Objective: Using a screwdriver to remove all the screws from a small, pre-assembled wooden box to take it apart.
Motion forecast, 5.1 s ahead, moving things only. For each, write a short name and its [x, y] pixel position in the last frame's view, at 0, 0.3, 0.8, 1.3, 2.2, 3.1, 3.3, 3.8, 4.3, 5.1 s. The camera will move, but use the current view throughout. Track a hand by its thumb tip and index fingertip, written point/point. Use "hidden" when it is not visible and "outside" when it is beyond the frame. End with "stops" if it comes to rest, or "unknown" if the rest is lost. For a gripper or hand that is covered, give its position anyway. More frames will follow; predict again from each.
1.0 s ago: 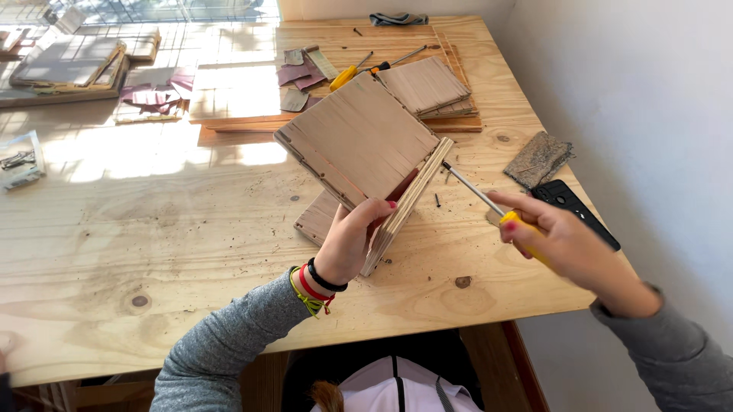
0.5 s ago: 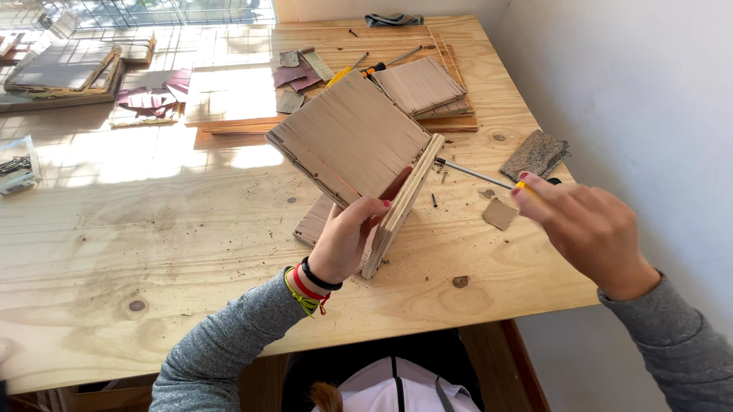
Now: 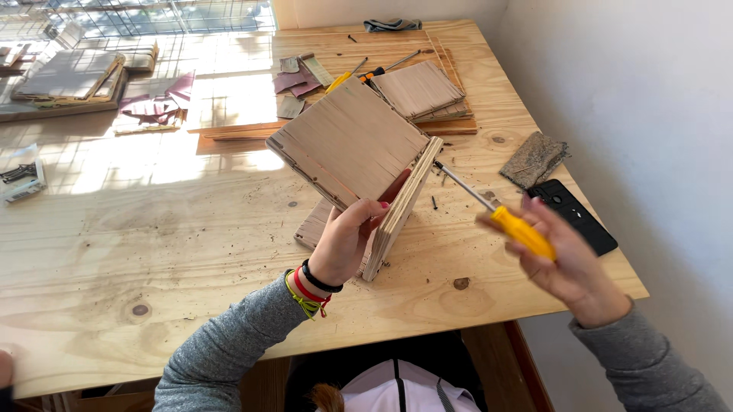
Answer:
yellow-handled screwdriver: [497, 213] [497, 201] [499, 198] [511, 188] [502, 210] [495, 210] [498, 205] [509, 194] [506, 191] [520, 210]
left hand: [383, 204]/[370, 218] [377, 208]/[376, 216] [377, 203]/[395, 190] [376, 202]/[403, 175] [365, 190]/[374, 161] [382, 209]/[387, 176] [377, 207]/[386, 204] [375, 205]/[399, 182] [372, 202]/[393, 190] [368, 200]/[379, 186]
right hand: [533, 199]/[497, 209] [512, 211]/[501, 207] [530, 198]/[503, 197] [512, 207]/[525, 187] [520, 220]/[515, 207] [517, 204]/[486, 225] [536, 206]/[508, 198] [568, 208]/[568, 203] [545, 212]/[556, 204] [615, 178]/[596, 176]

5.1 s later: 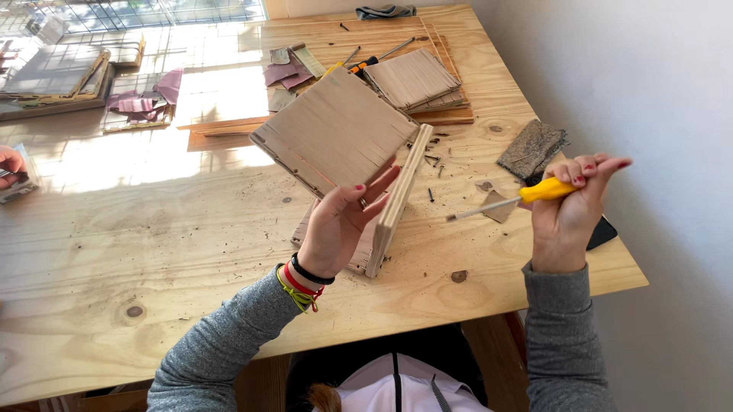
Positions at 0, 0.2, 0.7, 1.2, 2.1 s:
yellow-handled screwdriver: [520, 198] [500, 208] [463, 182] [453, 164] hidden
square plywood panel: [333, 134] [339, 135] [340, 136] [338, 137] [302, 115]
left hand: [364, 191]/[375, 177] [359, 190]/[377, 155] [386, 205]/[387, 162] [368, 181]/[390, 171] [338, 164]/[364, 140]
right hand: [618, 162]/[598, 161] [490, 152]/[489, 146] [433, 153]/[437, 148] [439, 153]/[442, 150] [456, 147]/[442, 146]

